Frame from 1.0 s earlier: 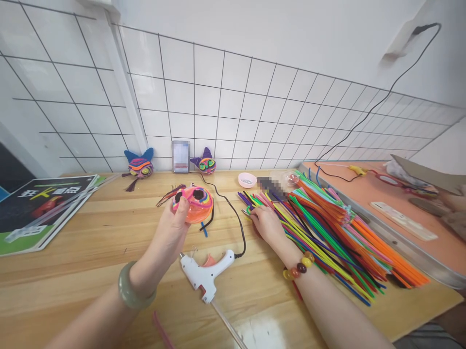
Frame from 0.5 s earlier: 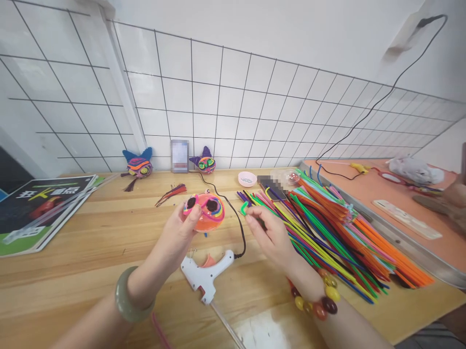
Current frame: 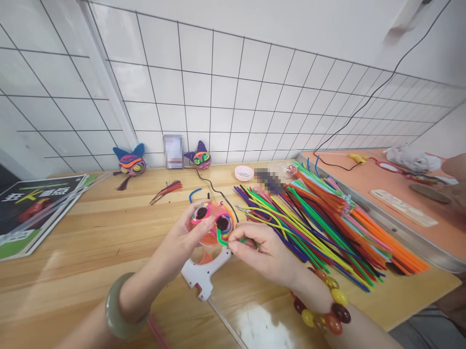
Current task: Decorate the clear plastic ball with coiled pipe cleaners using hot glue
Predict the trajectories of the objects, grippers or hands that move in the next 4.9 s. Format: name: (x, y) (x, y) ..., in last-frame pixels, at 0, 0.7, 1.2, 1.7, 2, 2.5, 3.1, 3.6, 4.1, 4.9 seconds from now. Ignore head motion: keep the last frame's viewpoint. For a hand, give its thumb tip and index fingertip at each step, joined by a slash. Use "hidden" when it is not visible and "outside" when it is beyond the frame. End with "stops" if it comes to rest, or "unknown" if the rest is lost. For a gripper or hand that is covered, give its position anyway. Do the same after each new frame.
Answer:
clear plastic ball decorated with pipe cleaners: (210, 224) (213, 230) (213, 232) stops
short green pipe cleaner piece: (224, 241) (230, 246) (230, 245) (229, 244) (228, 244) (228, 246) (229, 245) stops
left hand: (214, 216)/(215, 204) (223, 231)/(219, 212) (220, 228)/(218, 212) (219, 228)/(220, 217) (214, 223)/(221, 217) (217, 226)/(221, 217) (218, 226)/(222, 219) (226, 235)/(220, 216) (227, 245)/(221, 216) (221, 234)/(221, 216)

